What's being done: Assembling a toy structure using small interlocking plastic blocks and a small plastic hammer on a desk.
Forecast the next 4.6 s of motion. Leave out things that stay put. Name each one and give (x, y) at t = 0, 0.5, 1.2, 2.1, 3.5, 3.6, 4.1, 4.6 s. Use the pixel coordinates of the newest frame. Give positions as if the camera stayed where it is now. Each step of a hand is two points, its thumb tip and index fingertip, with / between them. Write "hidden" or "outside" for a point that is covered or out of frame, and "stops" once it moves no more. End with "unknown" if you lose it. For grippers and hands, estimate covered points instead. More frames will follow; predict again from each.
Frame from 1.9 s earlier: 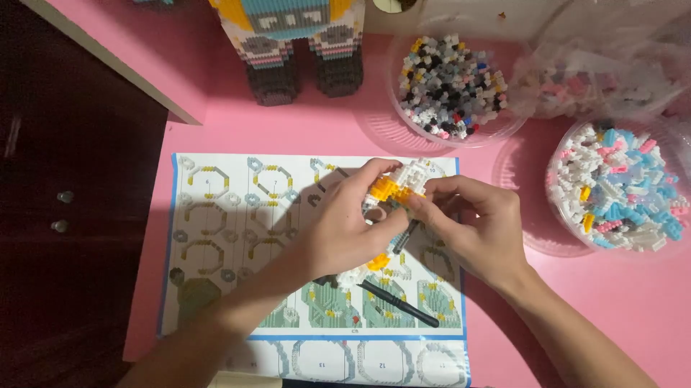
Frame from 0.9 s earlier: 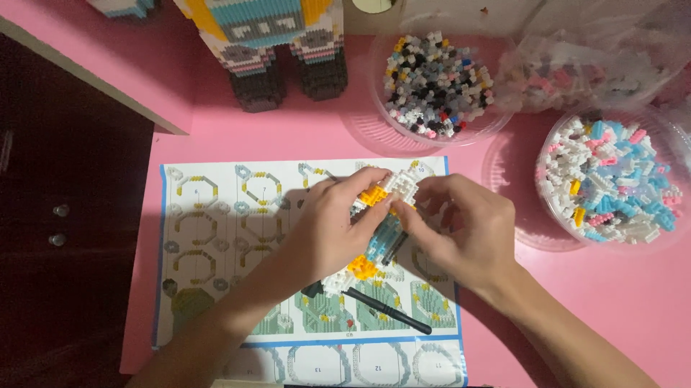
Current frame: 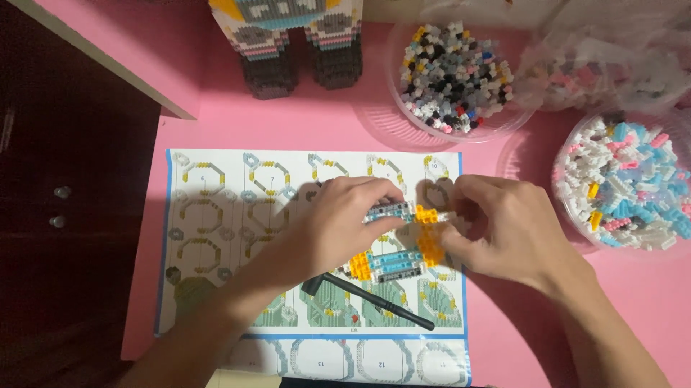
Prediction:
blue, yellow and white block ring: (394, 239) (399, 242) (398, 243) (400, 247) (404, 234) (404, 232) (407, 234) (400, 261)
left hand: (401, 224)/(404, 197) (406, 226)/(405, 207) (407, 222)/(409, 207) (400, 212)/(403, 211) (404, 215)/(395, 194) (402, 212)/(395, 192) (415, 217)/(371, 218) (398, 250)/(389, 262)
right hand: (456, 229)/(460, 219) (416, 223)/(419, 202) (421, 220)/(425, 212) (419, 220)/(428, 218) (464, 220)/(465, 211) (469, 231)/(472, 213) (497, 254)/(495, 194) (479, 282)/(477, 233)

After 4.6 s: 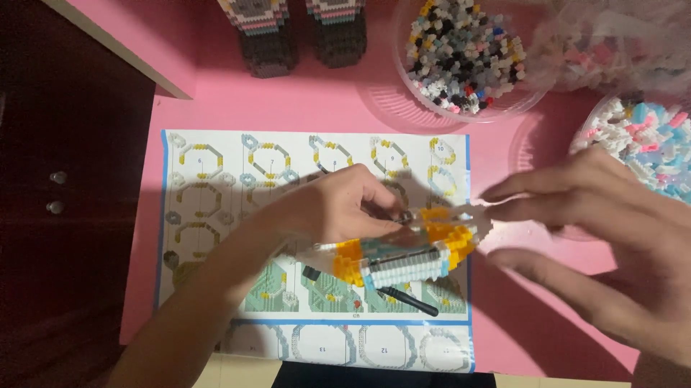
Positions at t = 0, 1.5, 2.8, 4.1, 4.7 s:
blue, yellow and white block ring: (405, 246) (445, 233) (448, 235) (453, 221) (456, 213)
left hand: (403, 234)/(393, 247) (444, 271)/(442, 244) (440, 271)/(432, 261) (427, 260)/(430, 240) (424, 242)/(432, 228)
right hand: (489, 264)/(488, 213) (466, 266)/(463, 260) (446, 286)/(447, 273) (501, 298)/(491, 277) (446, 281)/(465, 252)

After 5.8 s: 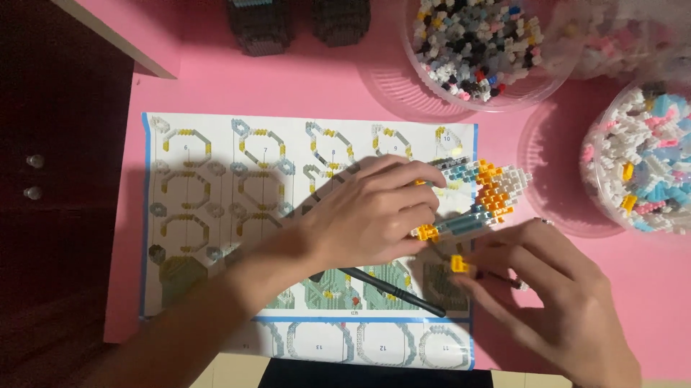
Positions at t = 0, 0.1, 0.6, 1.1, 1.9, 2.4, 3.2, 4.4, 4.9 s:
blue, yellow and white block ring: (462, 199) (462, 200) (472, 198) (475, 195) (478, 199) (450, 212) (451, 202) (455, 206) (418, 202)
curved grey, yellow and white block strip: hidden hidden hidden hidden hidden hidden (469, 257) (519, 318) (520, 318)
left hand: (428, 238)/(429, 220) (431, 260)/(432, 220) (428, 242)/(443, 215) (432, 215)/(427, 224) (420, 257)/(453, 164) (426, 243)/(428, 218) (423, 257)/(463, 194) (439, 218)/(446, 203) (411, 162)/(408, 200)
right hand: (460, 278)/(473, 262) (474, 286)/(472, 268) (442, 262)/(460, 238) (436, 249)/(437, 234) (459, 260)/(467, 241) (501, 272)/(484, 238) (484, 267)/(490, 248) (493, 303)/(506, 298) (491, 303)/(508, 293)

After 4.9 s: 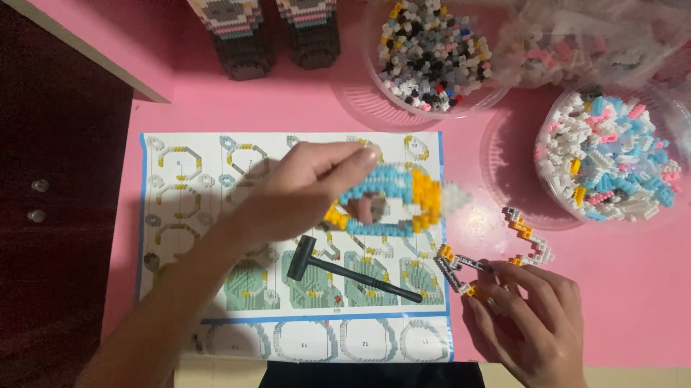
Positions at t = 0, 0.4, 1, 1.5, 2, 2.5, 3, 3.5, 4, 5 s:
blue, yellow and white block ring: (387, 199) (420, 236) (417, 265) (421, 263) (421, 270) (415, 270) (410, 267) (407, 267) (405, 265) (355, 187)
curved grey, yellow and white block strip: (471, 291) (496, 298) stops
left hand: (377, 163)/(380, 198) (394, 231)/(395, 234) (414, 292)/(417, 253) (415, 290)/(423, 250) (407, 295)/(426, 257) (400, 291)/(419, 259) (394, 289)/(415, 257) (396, 289)/(412, 252) (392, 291)/(409, 255) (383, 226)/(368, 142)
right hand: (468, 296)/(481, 284) (472, 312)/(509, 270) (451, 294)/(470, 257) (449, 289)/(471, 256) (447, 296)/(454, 259) (435, 299)/(446, 259) (436, 300)/(439, 259) (452, 298)/(443, 252) (449, 290)/(436, 258) (541, 278)/(535, 273)

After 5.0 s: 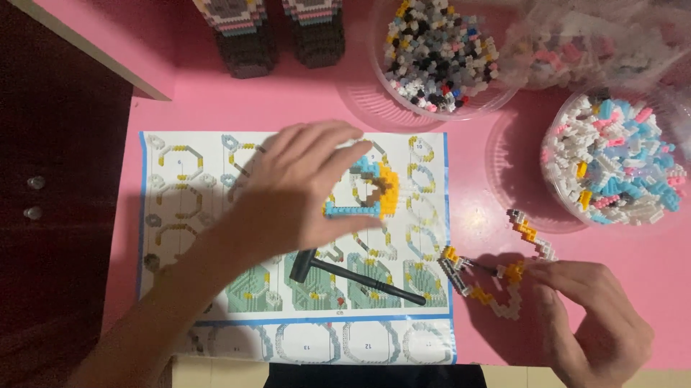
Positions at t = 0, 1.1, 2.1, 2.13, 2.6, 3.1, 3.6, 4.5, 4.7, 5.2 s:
blue, yellow and white block ring: (356, 189) (291, 144) stops
small black plastic hammer: (356, 277) (356, 277) (356, 277) (356, 277) (356, 277) (356, 277) (364, 284) (331, 279) stops
curved block strip with black tip: (539, 250) (539, 250) (532, 240) (533, 242) (556, 291) (504, 303) (487, 329) (378, 295) (329, 275) (291, 254)
curved grey, yellow and white block strip: (486, 299) (492, 315) (401, 242) (404, 244) (414, 229) (410, 226) stops
left hand: (384, 228)/(369, 142) (464, 343)/(475, 289) (395, 220)/(394, 232) (401, 223)/(400, 230) (415, 223)/(403, 208) (439, 293)/(425, 255) (385, 308)/(369, 278) (375, 310)/(364, 281) (307, 269)/(319, 276) (283, 248)/(283, 228)
right hand: (543, 282)/(537, 276) (500, 324)/(506, 307) (495, 271)/(499, 260) (491, 272)/(502, 260) (627, 285)/(600, 275) (557, 260)/(532, 273) (511, 268)/(494, 264) (426, 281)/(426, 250) (411, 278)/(413, 271) (383, 273)/(417, 226)

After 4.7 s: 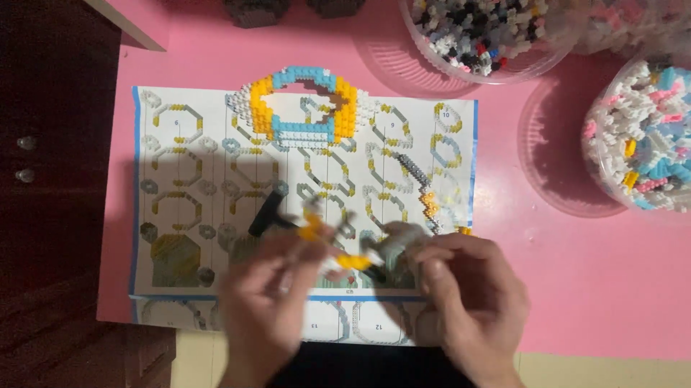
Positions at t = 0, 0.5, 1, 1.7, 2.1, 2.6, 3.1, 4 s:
curved block strip with black tip: (340, 253) (300, 229) (334, 224) (365, 217) (355, 210) (357, 217) stops
curved grey, yellow and white block strip: (429, 203) (427, 202) (445, 240) (450, 229) (440, 222) (440, 222) (433, 216) (436, 218)
small yellow and grey block piece: (464, 231) (464, 231) (464, 231) (464, 231) (464, 231) (478, 223) stops
left hand: (318, 247)/(330, 254) (292, 223)/(291, 201) (328, 237)/(335, 207) (385, 274)/(382, 191) (370, 251)/(353, 189) (367, 266)/(361, 186) (362, 266)/(354, 190) (362, 262)/(356, 188)
right hand: (430, 261)/(432, 252) (398, 253)/(438, 204) (417, 288)/(462, 247) (435, 279)/(465, 235) (504, 280)/(549, 228) (488, 244)/(492, 223) (415, 264)/(436, 208) (430, 270)/(444, 218)

